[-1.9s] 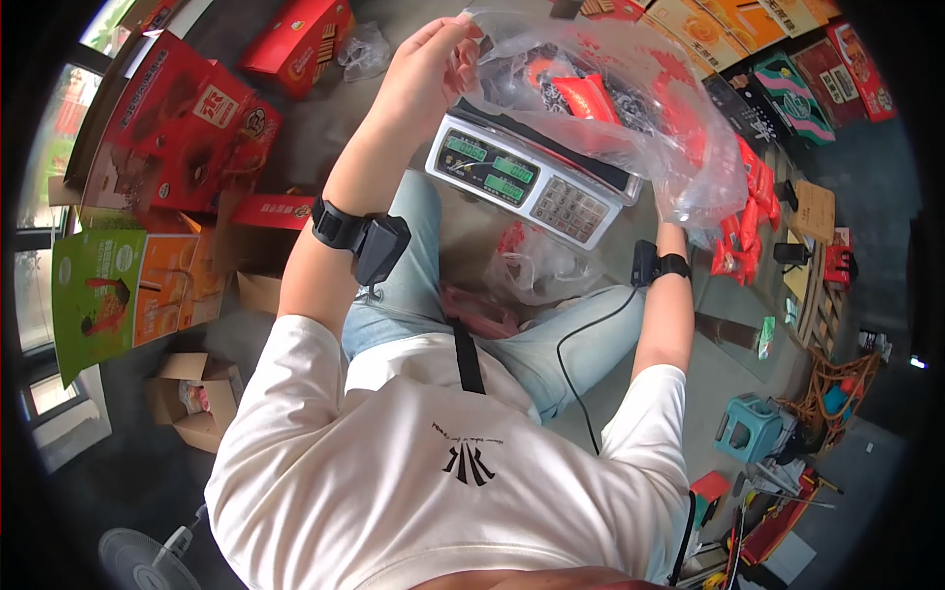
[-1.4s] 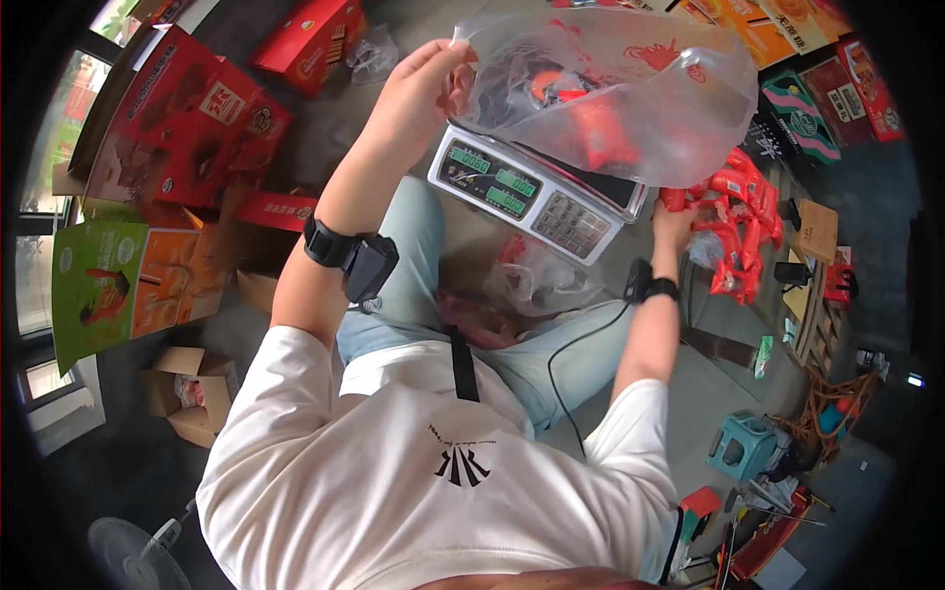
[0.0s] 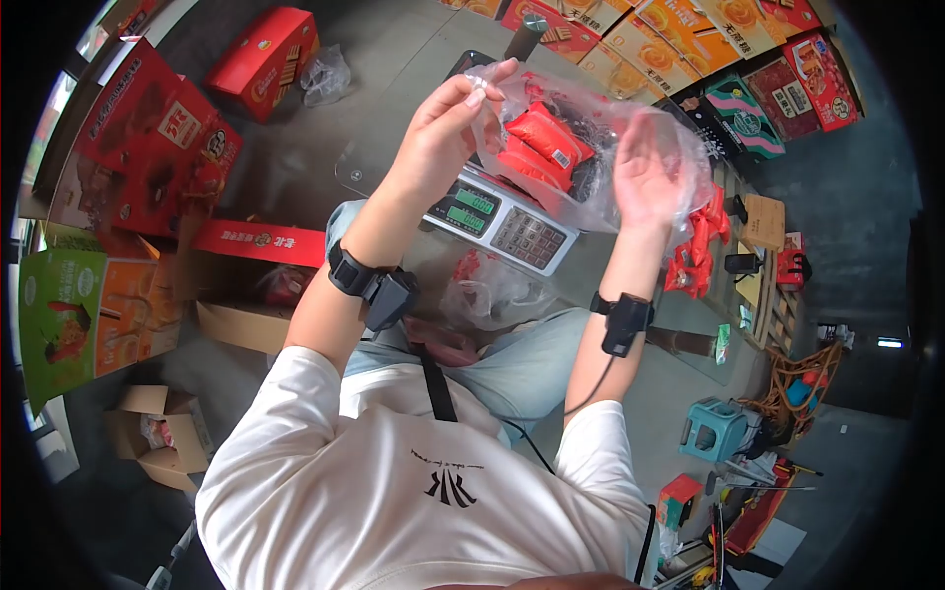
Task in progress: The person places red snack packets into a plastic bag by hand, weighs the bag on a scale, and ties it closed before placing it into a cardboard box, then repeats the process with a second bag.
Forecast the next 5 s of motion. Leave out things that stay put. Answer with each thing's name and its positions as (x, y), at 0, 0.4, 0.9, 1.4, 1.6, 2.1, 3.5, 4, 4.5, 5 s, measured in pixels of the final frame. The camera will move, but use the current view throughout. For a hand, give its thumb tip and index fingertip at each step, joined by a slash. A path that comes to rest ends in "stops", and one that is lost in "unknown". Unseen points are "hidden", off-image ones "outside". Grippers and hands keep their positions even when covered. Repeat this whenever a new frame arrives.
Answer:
clear plastic bag with red print: (583, 150) (614, 170) (618, 183) (609, 179) (607, 181) (584, 181) (583, 174) (575, 168) (569, 182) (576, 164)
red snack packet: hidden hidden (695, 269) (714, 287) (710, 271) (575, 169) (592, 167) (592, 167) (592, 167) hidden
red snack packet: hidden hidden hidden hidden hidden hidden (687, 214) (550, 169) (579, 179) (586, 173)
left hand: (476, 96)/(498, 97) (485, 114)/(513, 88) (477, 131)/(499, 95) (491, 142)/(512, 103) (491, 154)/(513, 109) (458, 155)/(492, 107) (479, 124)/(478, 144) (485, 148)/(481, 166) (458, 128)/(467, 122) (499, 85)/(514, 66)
right hand: (683, 151)/(644, 117) (629, 330)/(604, 323) (672, 255)/(684, 273) (706, 284)/(718, 302) (668, 297)/(729, 295) (570, 188)/(585, 161) (673, 200)/(692, 216) (558, 215)/(571, 156) (568, 213)/(584, 185) (636, 215)/(641, 216)

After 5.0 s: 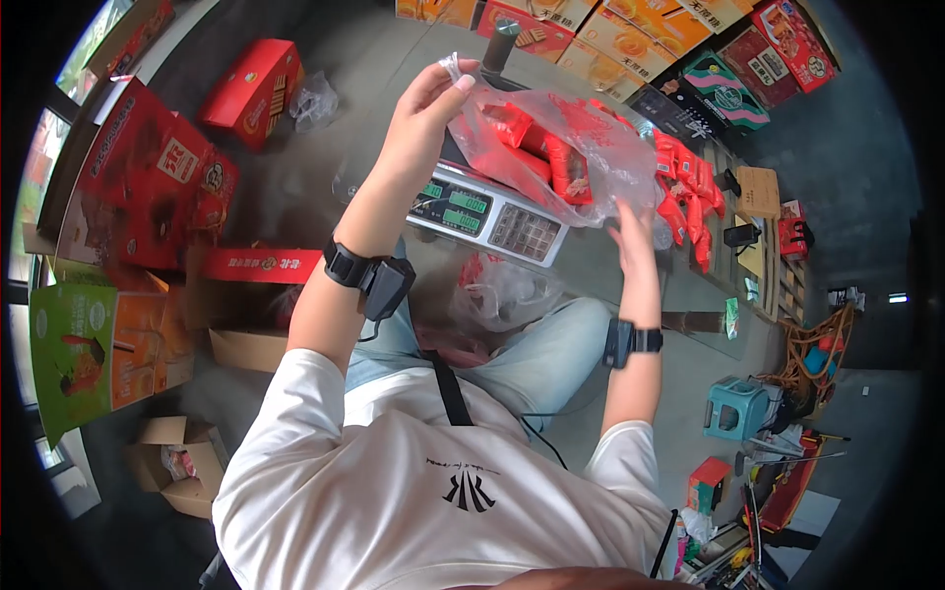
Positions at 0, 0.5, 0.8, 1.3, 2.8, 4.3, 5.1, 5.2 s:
clear plastic bag with red print: (554, 150) (522, 124) (547, 142) (576, 149) (533, 133) (564, 135) (539, 134) (536, 136)
red snack packet: hidden hidden hidden hidden (511, 134) (492, 153) stops
red snack packet: hidden hidden hidden hidden hidden (676, 215) (523, 120) (517, 124)
left hand: (468, 84)/(480, 65) (409, 60)/(431, 41) (414, 94)/(438, 83) (480, 156)/(463, 152) (392, 116)/(422, 98) (445, 85)/(456, 88) (438, 111)/(444, 117) (425, 115)/(432, 122)
right hand: (621, 194)/(628, 196) (601, 153)/(581, 155) (665, 195)/(654, 180) (630, 201)/(640, 199) (514, 153)/(538, 115) (666, 238)/(689, 225) (525, 169)/(566, 130) (528, 163)/(564, 132)

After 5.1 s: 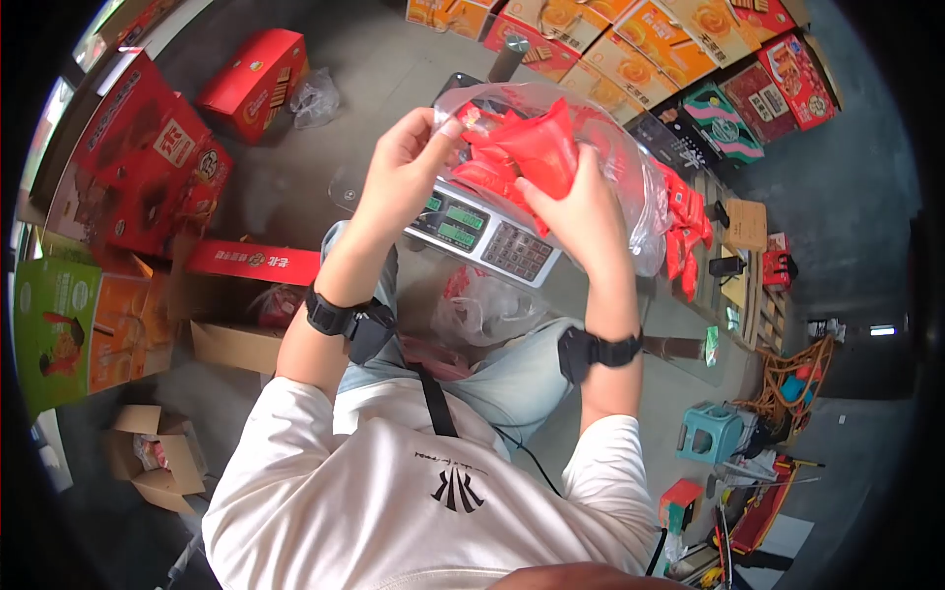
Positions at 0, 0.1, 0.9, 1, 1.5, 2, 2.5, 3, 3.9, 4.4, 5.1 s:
clear plastic bag with red print: (554, 162) (553, 164) (537, 168) (541, 162) (555, 130) (546, 124) (512, 167) (516, 163) (515, 154) (514, 157) (520, 140)
red snack packet: (540, 147) (527, 147) (518, 149) (518, 149) hidden hidden hidden hidden hidden hidden hidden
left hand: (457, 128)/(461, 134) (444, 131)/(448, 138) (430, 121)/(435, 121) (437, 118)/(444, 113) (495, 18)/(498, 13) outside (530, 155)/(531, 152) (544, 168)/(546, 173) (550, 158)/(542, 163) (517, 97)/(508, 111) (455, 58)/(446, 70)
right hand: (533, 194)/(576, 159) (532, 186)/(569, 158) (653, 231)/(680, 235) (642, 233)/(654, 226) (667, 120)/(677, 120) (696, 114)/(671, 102) (552, 176)/(555, 175) (540, 184)/(534, 183) (533, 181)/(549, 185) (585, 145)/(594, 138) (613, 157)/(609, 166)

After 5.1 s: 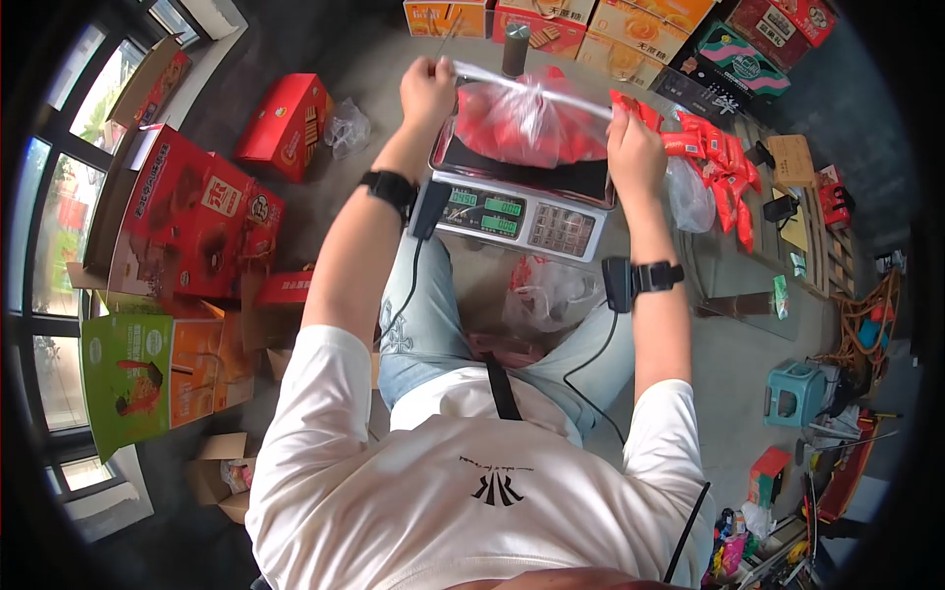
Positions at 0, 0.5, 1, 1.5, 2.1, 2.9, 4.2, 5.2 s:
clear plastic bag with red print: (529, 121) (527, 118) (522, 140) (517, 141) (517, 141) (500, 126) (345, 345) (367, 346)
left hand: (444, 63)/(442, 75) (477, 24)/(478, 34) (452, 71)/(452, 77) (380, 237)/(380, 240) (442, 148)/(444, 147) (462, 96)/(458, 91) (328, 364)/(333, 338) (338, 338)/(328, 335)
right hand: (614, 113)/(616, 123) (634, 91)/(622, 110) (623, 164)/(617, 159) (653, 267)/(645, 267) (651, 265)/(648, 266) (653, 269)/(648, 267) (506, 235)/(498, 240) (502, 248)/(497, 252)

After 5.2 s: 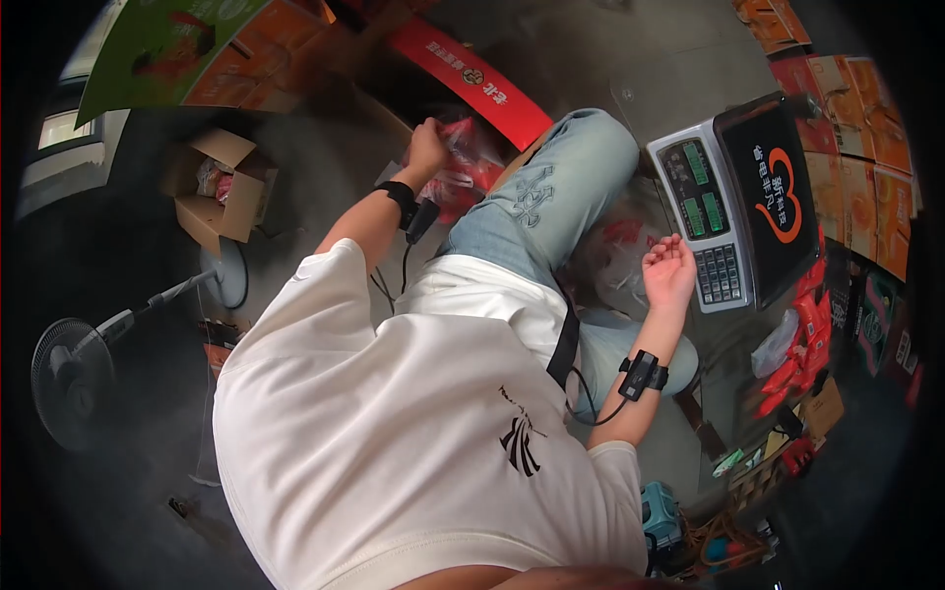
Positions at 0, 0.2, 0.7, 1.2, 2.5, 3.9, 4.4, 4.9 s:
clear plastic bag with red print: (461, 165) (449, 158) (482, 88) (445, 130) (472, 136) (448, 106) (449, 125) (443, 131)
clear plastic bag with red print: hidden hidden hidden hidden hidden (424, 83) (424, 95) (450, 101)
left hand: (445, 137)/(437, 125) (434, 100)/(435, 96) (460, 86)/(469, 77) (428, 151)/(435, 143) (443, 101)/(458, 107) (450, 134)/(445, 137) (422, 96)/(426, 112) (410, 121)/(419, 118)
right hand: (682, 240)/(675, 237) (685, 240)/(677, 236) (631, 166)/(620, 160) (477, 127)/(505, 148) (500, 131)/(513, 133) (472, 117)/(481, 110) (466, 156)/(481, 144) (456, 112)/(462, 119)

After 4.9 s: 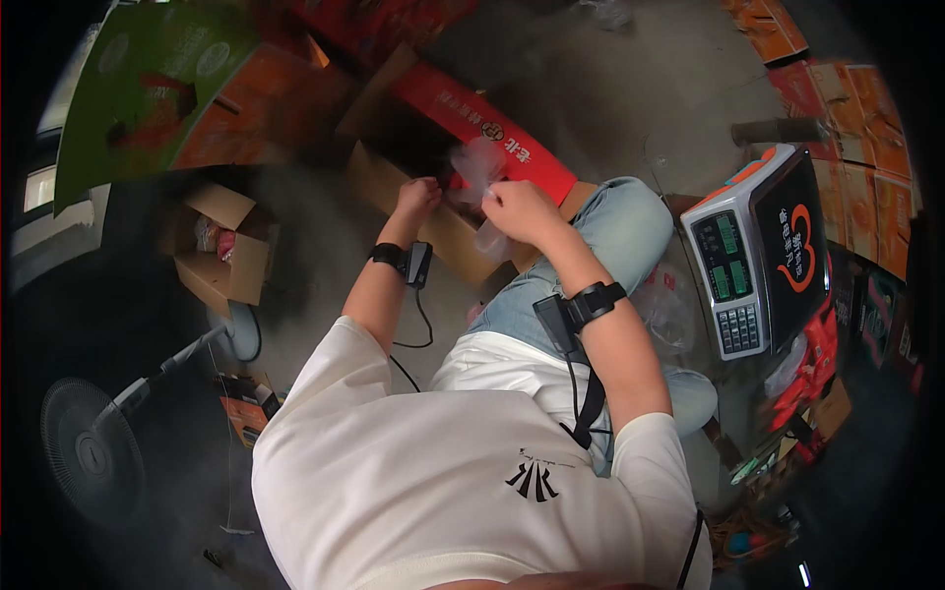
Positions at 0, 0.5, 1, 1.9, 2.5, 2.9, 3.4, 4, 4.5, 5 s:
clear plastic bag with red print: (461, 189) (475, 189) (484, 213) (463, 174) (463, 174) hidden hidden hidden hidden hidden
clear plastic bag with red print: (484, 184) (504, 199) (490, 176) (689, 253) (782, 376) (838, 512) (841, 344) (844, 369) (826, 334) (831, 344)
left hand: (426, 182)/(435, 177) (456, 174)/(451, 168) (472, 165)/(473, 171) (656, 207)/(655, 167) (774, 378)/(821, 346) unknown
right hand: (493, 199)/(497, 203) (507, 188)/(522, 204) (515, 185)/(532, 203) (779, 295)/(762, 266) (767, 400)/(789, 382) (806, 548)/(818, 548) (830, 415)/(840, 405) (833, 432)/(835, 424) (796, 337)/(802, 342) (789, 315)/(806, 321)

